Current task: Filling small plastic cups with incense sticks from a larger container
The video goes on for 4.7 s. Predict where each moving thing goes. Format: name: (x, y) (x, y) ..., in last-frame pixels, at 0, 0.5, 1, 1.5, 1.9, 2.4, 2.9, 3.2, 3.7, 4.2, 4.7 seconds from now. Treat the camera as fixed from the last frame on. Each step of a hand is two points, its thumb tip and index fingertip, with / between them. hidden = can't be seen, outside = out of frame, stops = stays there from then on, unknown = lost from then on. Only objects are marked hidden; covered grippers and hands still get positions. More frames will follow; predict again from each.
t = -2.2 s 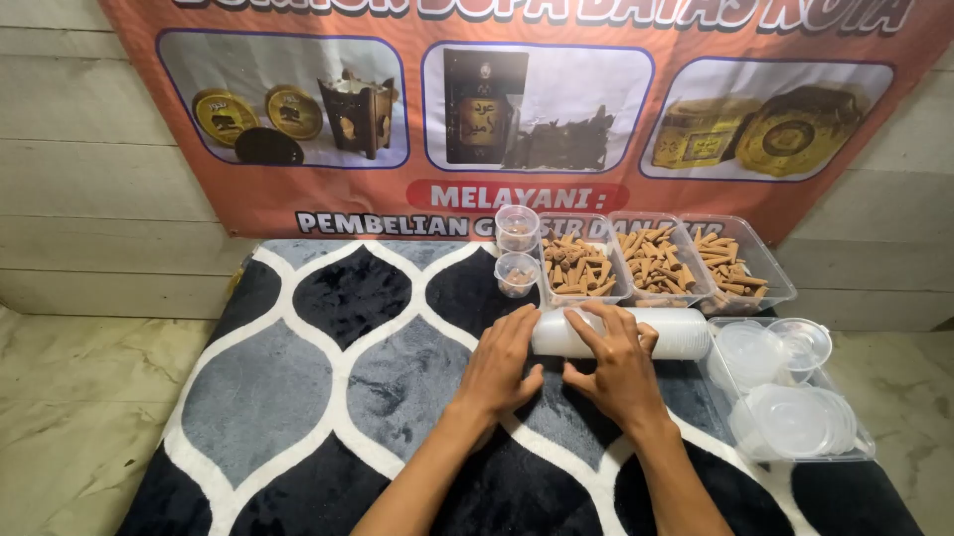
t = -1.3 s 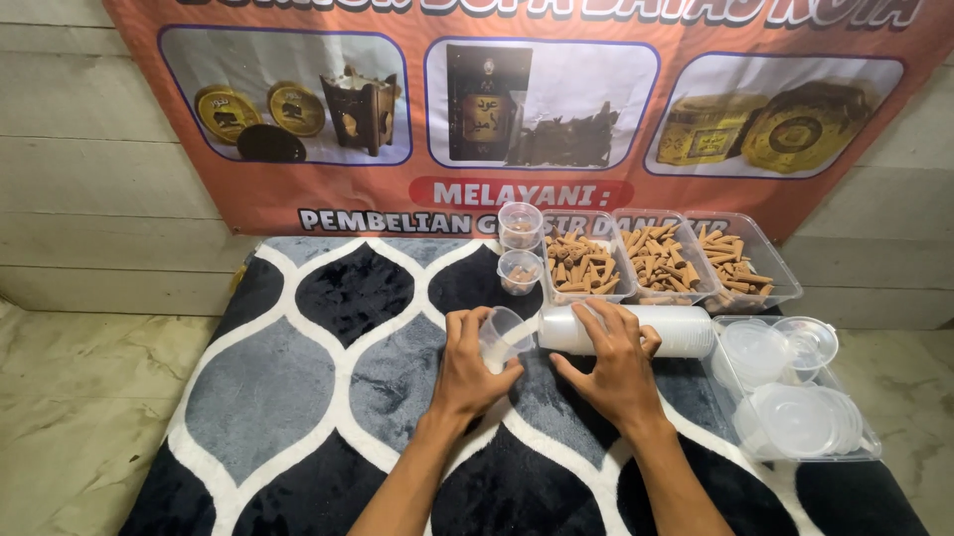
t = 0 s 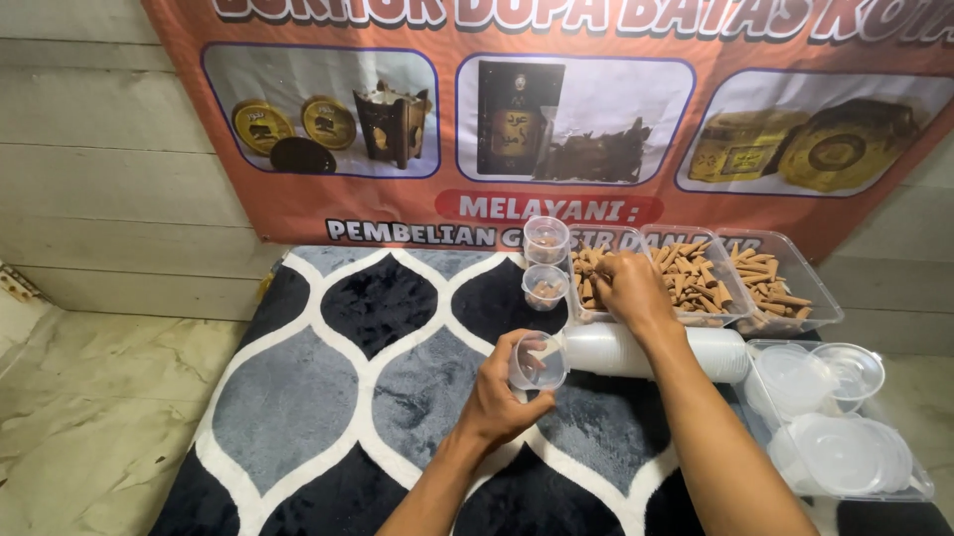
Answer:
brown incense cone: hidden (605, 276) (523, 354) (530, 366) (527, 363) (532, 366) (531, 368) (535, 372) (534, 372) hidden hidden
right hand: (592, 280)/(594, 286) (605, 280)/(600, 282) (533, 368)/(529, 362) (584, 280)/(595, 272) (601, 279)/(609, 268) (540, 364)/(544, 360) (566, 305)/(572, 309) (582, 271)/(589, 258) (573, 305)/(578, 301) (531, 386)/(531, 379) (591, 275)/(599, 258)

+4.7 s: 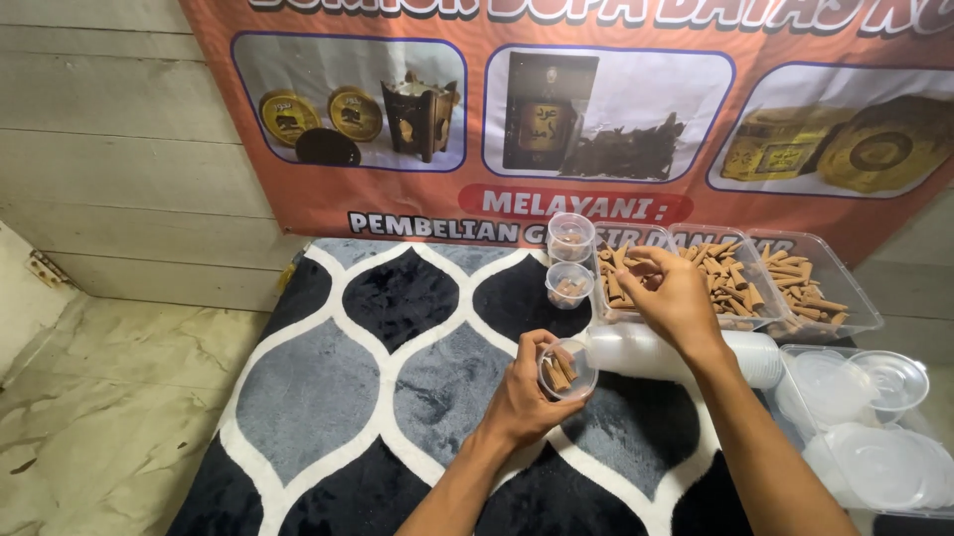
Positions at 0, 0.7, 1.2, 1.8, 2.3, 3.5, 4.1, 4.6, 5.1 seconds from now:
right hand: (617, 273)/(626, 256) (605, 272)/(602, 266) (584, 384)/(571, 373) (603, 317)/(607, 302) (555, 376)/(563, 364) (611, 297)/(626, 295) (611, 294)/(607, 290) (608, 290)/(616, 282) (566, 374)/(564, 357)

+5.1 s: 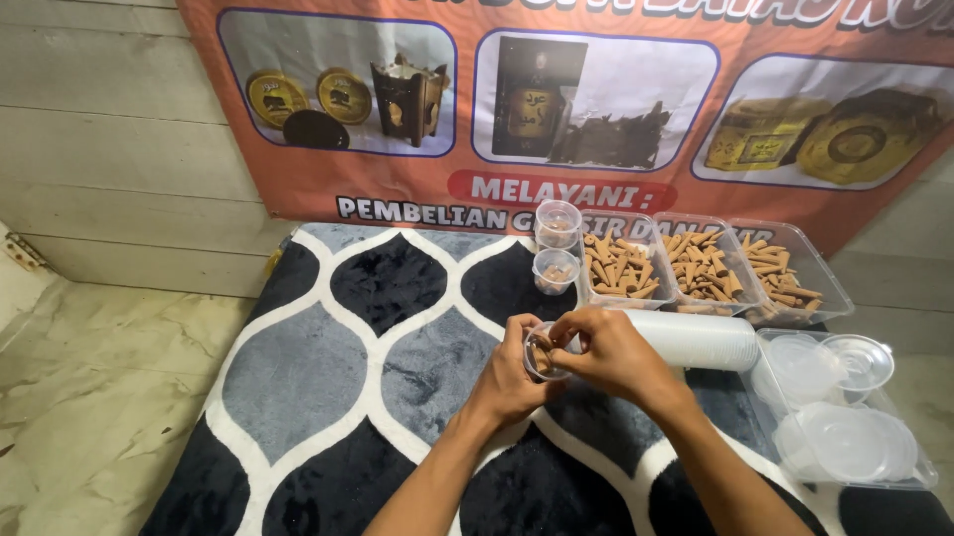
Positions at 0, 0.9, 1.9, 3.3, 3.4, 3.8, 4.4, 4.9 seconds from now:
small clear plastic cup: (547, 353) (548, 355) (541, 346) (547, 380) (547, 381) (544, 380) (536, 365) (539, 361)
round clear plastic lid: hidden hidden (585, 322) (550, 369) (548, 371) (545, 372) (538, 358) (539, 355)
left hand: (575, 383)/(540, 333) (573, 384)/(544, 333) (573, 371)/(539, 318) (538, 373)/(564, 354) (538, 370)/(566, 352) (532, 369)/(560, 357) (518, 350)/(543, 337) (538, 342)/(541, 328)
right hand: (550, 355)/(549, 340) (777, 352)/(826, 349) (614, 309)/(616, 304) (549, 339)/(540, 340) (550, 343)/(542, 339) (548, 344)/(541, 335) (542, 359)/(533, 339) (546, 354)/(538, 333)

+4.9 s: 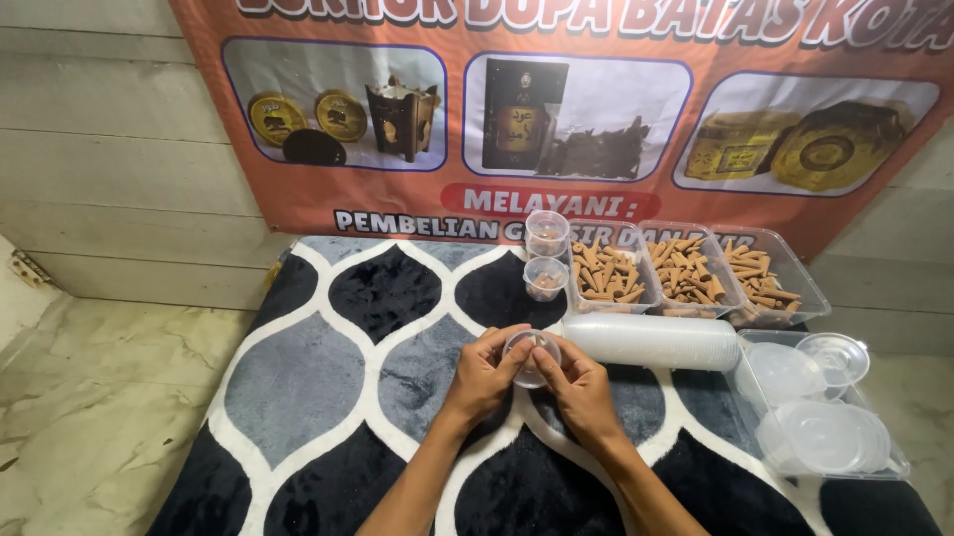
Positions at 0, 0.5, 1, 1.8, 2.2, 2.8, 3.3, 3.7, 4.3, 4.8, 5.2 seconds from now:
small clear plastic cup: (531, 362) (522, 373) (516, 365) (516, 367) (519, 371) (513, 370) (514, 362) (511, 362) (517, 363) (516, 362) (519, 370)
round clear plastic lid: (531, 356) (521, 366) (514, 359) (516, 361) (519, 365) (512, 361) (513, 356) (509, 356) (516, 357) (514, 356) (519, 364)
left hand: (529, 344)/(533, 331) (535, 342)/(532, 344) (521, 328)/(518, 330) (521, 326)/(518, 333) (530, 331)/(526, 337) (541, 339)/(527, 336) (534, 343)/(533, 335) (525, 331)/(526, 330) (523, 333)/(524, 334) stops
right hand: (537, 355)/(530, 335) (532, 358)/(518, 343) (536, 346)/(519, 342) (517, 361)/(516, 350) (521, 360)/(517, 352) (513, 375)/(510, 372) (516, 373)/(529, 390) (510, 389)/(522, 385) (513, 385)/(523, 387) (509, 385)/(518, 388) (517, 387)/(534, 401)

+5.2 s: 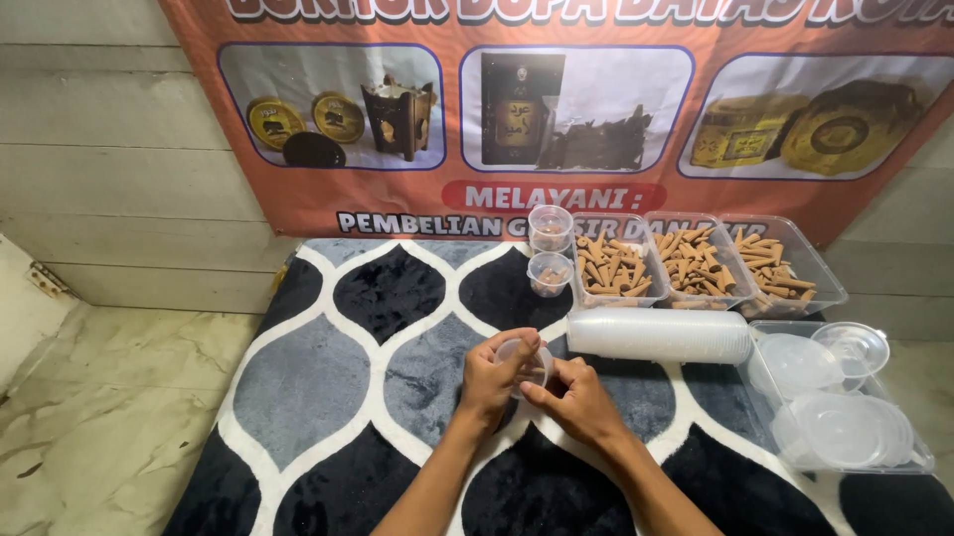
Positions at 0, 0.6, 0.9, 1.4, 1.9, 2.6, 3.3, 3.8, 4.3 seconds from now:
small clear plastic cup: (523, 369) (534, 380) (529, 371) (520, 345) (490, 300) (527, 257) (554, 263) stops
round clear plastic lid: (523, 363) (532, 373) (529, 365) (522, 337) (490, 292) (528, 248) (555, 254) stops
left hand: (534, 336)/(536, 335) (553, 351)/(554, 355) (544, 338)/(543, 342) (533, 374)/(510, 320) (503, 315)/(472, 292) (538, 277)/(507, 253) (551, 315)/(489, 262) (549, 368)/(542, 364) (539, 381)/(543, 362)
right hand: (523, 385)/(540, 399) (534, 384)/(561, 403) (522, 381)/(541, 389) (553, 344)/(547, 389) (557, 345)/(546, 393) (555, 343)/(541, 391) (548, 345)/(540, 393) (553, 351)/(567, 383) (539, 362)/(550, 377)

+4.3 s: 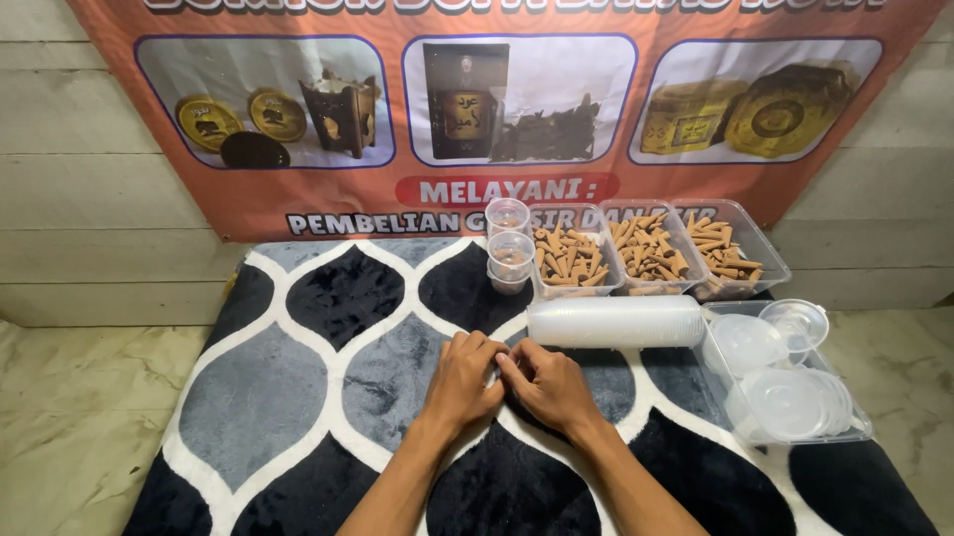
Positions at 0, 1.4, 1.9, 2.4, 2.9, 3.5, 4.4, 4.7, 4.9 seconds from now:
small clear plastic cup: hidden (543, 324) (539, 329) (509, 324) (520, 326) (493, 310) (494, 319) stops
brown incense cone: hidden hidden hidden hidden hidden hidden (550, 255) (486, 322) (487, 328)
left hand: (503, 376)/(505, 357) (543, 349)/(539, 305) (533, 354)/(535, 317) (506, 351)/(499, 306) (529, 343)/(512, 322) (507, 329)/(467, 296) (513, 339)/(473, 302) (515, 347)/(482, 309) (518, 348)/(485, 310)
right hand: (500, 358)/(512, 372) (567, 354)/(564, 308) (567, 358)/(558, 316) (567, 357)/(563, 314) (561, 356)/(561, 304) (593, 265)/(590, 249) (539, 264)/(562, 242) (492, 338)/(493, 324) (490, 336)/(489, 322)

